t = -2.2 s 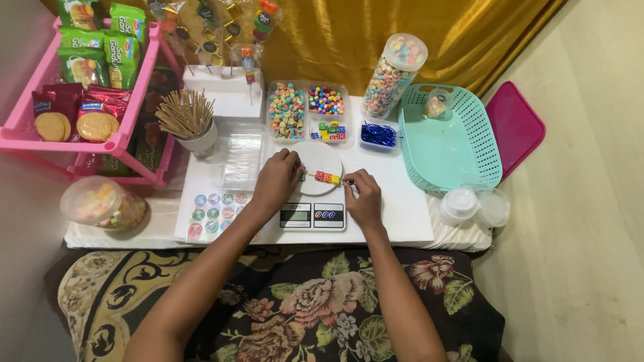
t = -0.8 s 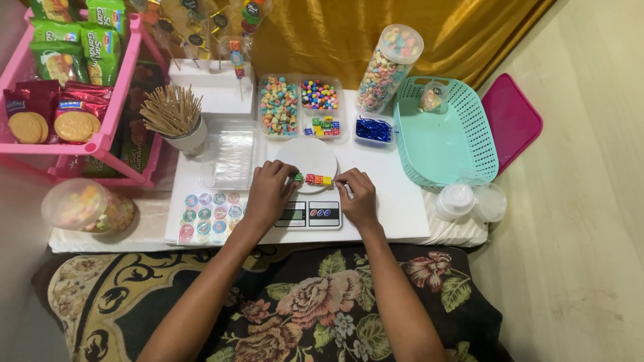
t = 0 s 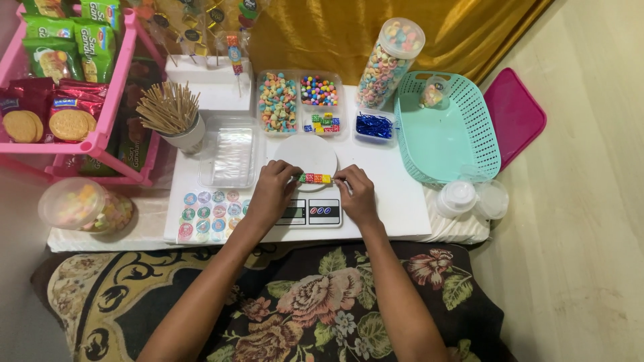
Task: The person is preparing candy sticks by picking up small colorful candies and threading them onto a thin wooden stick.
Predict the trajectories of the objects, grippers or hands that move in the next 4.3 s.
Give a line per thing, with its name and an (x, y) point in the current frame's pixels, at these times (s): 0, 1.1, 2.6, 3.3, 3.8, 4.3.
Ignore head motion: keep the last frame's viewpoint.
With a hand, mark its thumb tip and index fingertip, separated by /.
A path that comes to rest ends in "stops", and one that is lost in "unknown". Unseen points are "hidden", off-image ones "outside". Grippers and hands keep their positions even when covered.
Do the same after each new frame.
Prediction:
clear plastic bag: hidden hidden (229, 161) (294, 172) (299, 176) (299, 174)
left hand: (296, 181)/(303, 173) (297, 181)/(302, 173) (224, 173)/(229, 168) (271, 168)/(288, 179) (268, 171)/(291, 170) (282, 189)/(283, 164)
right hand: (335, 177)/(333, 179) (334, 178)/(333, 178) (344, 171)/(339, 171) (322, 181)/(332, 141) (317, 176)/(314, 175) (320, 175)/(310, 173)

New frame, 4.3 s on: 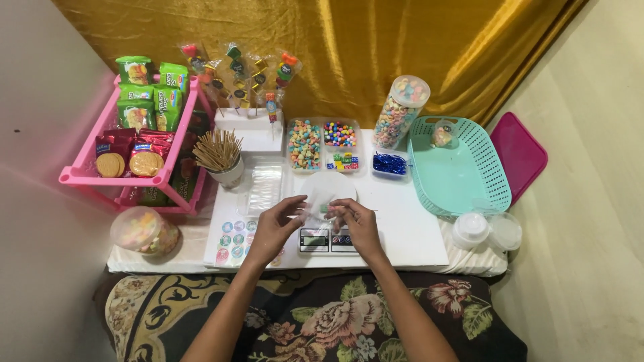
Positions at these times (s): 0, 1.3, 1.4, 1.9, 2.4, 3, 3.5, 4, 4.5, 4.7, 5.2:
clear plastic bag: (320, 206) (338, 209) (337, 209) (335, 205) (320, 222) (321, 219) (315, 215) (314, 216) (317, 214) (314, 211) (324, 229)
left hand: (305, 219)/(307, 197) (255, 200)/(254, 194) (258, 207)/(258, 203) (276, 204)/(274, 192) (301, 217)/(291, 199) (307, 220)/(292, 201) (293, 213)/(279, 198) (300, 216)/(297, 211) (301, 216)/(299, 220) (297, 214)/(296, 220) (322, 228)/(325, 222)
right hand: (339, 207)/(330, 205) (359, 204)/(348, 203) (358, 205)/(348, 203) (355, 204)/(345, 202) (334, 218)/(327, 219) (341, 222)/(337, 218) (337, 222)/(336, 222) (334, 217)/(329, 214) (334, 216)/(335, 221) (332, 218)/(335, 225) (321, 229)/(327, 236)

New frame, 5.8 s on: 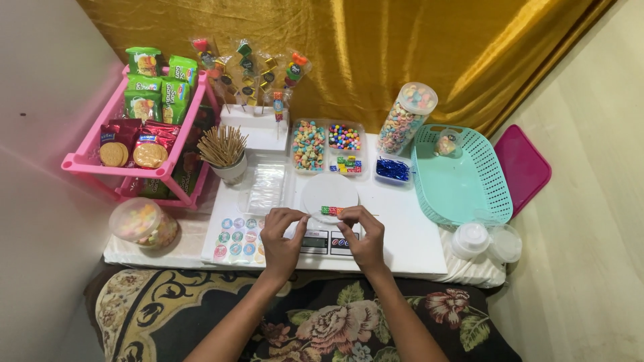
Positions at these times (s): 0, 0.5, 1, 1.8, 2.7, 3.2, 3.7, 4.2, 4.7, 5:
clear plastic bag: (322, 220) (320, 227) (326, 228) (309, 235) (304, 216) (306, 211) (304, 213) (316, 228) (305, 220) (303, 220)
left hand: (306, 216)/(310, 217) (316, 223)/(320, 216) (323, 236)/(338, 214) (309, 242)/(317, 221) (286, 221)/(294, 207) (284, 205)/(287, 188) (284, 208)/(284, 216) (312, 246)/(322, 217) (294, 232)/(299, 214) (295, 230)/(295, 212)
right hand: (337, 220)/(337, 220) (321, 232)/(320, 229) (336, 229)/(329, 231) (336, 242)/(322, 238) (330, 248)/(317, 227) (338, 230)/(322, 212) (340, 230)/(322, 216) (327, 243)/(316, 236) (357, 221)/(351, 210) (372, 220)/(369, 214)

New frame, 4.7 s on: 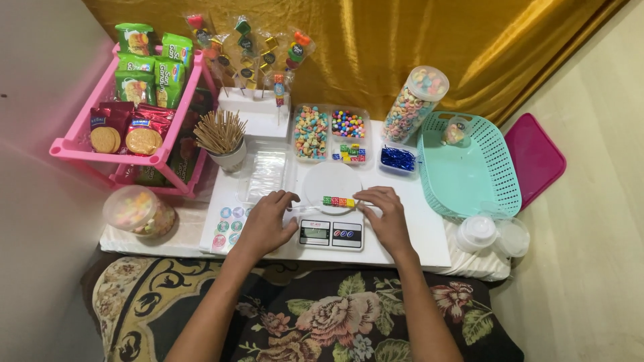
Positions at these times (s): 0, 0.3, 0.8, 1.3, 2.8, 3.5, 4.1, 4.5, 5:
clear plastic bag: (305, 208) (302, 208) (305, 205) (308, 205) (331, 197) stops
left hand: (293, 220)/(298, 202) (294, 218)/(294, 199) (297, 214)/(296, 197) (305, 215)/(301, 198) (336, 202)/(340, 186) (319, 202)/(330, 189) (321, 205)/(333, 189) (319, 207)/(332, 186) (318, 209)/(328, 183)
right hand: (358, 209)/(352, 198) (373, 208)/(370, 202) (373, 208)/(370, 207) (373, 207)/(371, 206) (368, 204)/(367, 203) (368, 204)/(366, 202) (364, 203)/(364, 196) (370, 204)/(368, 203) (365, 204)/(363, 203)

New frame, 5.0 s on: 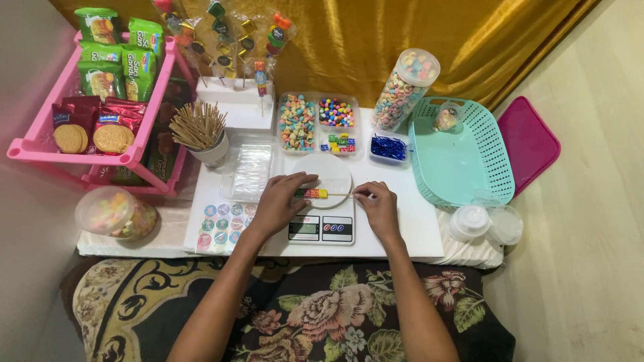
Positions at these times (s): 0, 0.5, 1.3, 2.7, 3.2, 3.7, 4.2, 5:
left hand: (306, 204)/(316, 178) (307, 204)/(317, 176) (315, 201)/(323, 191) (322, 200)/(324, 195) stops
right hand: (355, 197)/(353, 197) (351, 198)/(349, 197) (346, 204)/(344, 200) (332, 194)/(331, 185) (332, 195)/(327, 193) (339, 192)/(331, 186) (334, 191)/(330, 189) (323, 204)/(324, 201)

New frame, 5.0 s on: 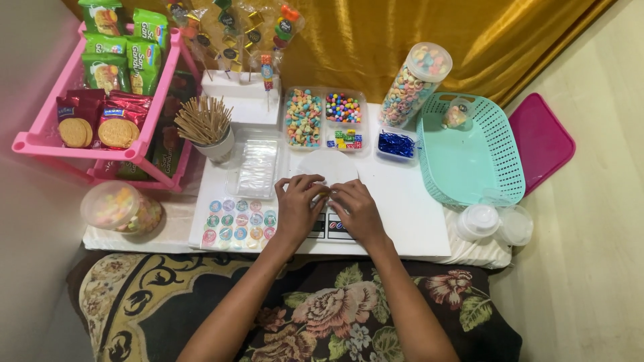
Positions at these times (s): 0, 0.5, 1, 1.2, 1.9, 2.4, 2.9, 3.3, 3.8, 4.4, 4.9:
left hand: (326, 197)/(331, 191) (331, 201)/(332, 195) (328, 194)/(331, 192) (328, 194)/(331, 192) (328, 196)/(331, 193) (327, 195)/(332, 189) (328, 196)/(330, 192) (328, 201)/(330, 193) (329, 202)/(331, 192) (301, 195)/(296, 189) (311, 198)/(307, 193)
right hand: (328, 202)/(329, 198) (333, 197)/(333, 198) (335, 195)/(332, 194) (331, 198)/(333, 197) (334, 196)/(332, 194) (339, 195)/(335, 193) (331, 199)/(330, 198) (336, 199)/(333, 198) (336, 203)/(333, 202) (344, 205)/(342, 203) (338, 205)/(337, 206)

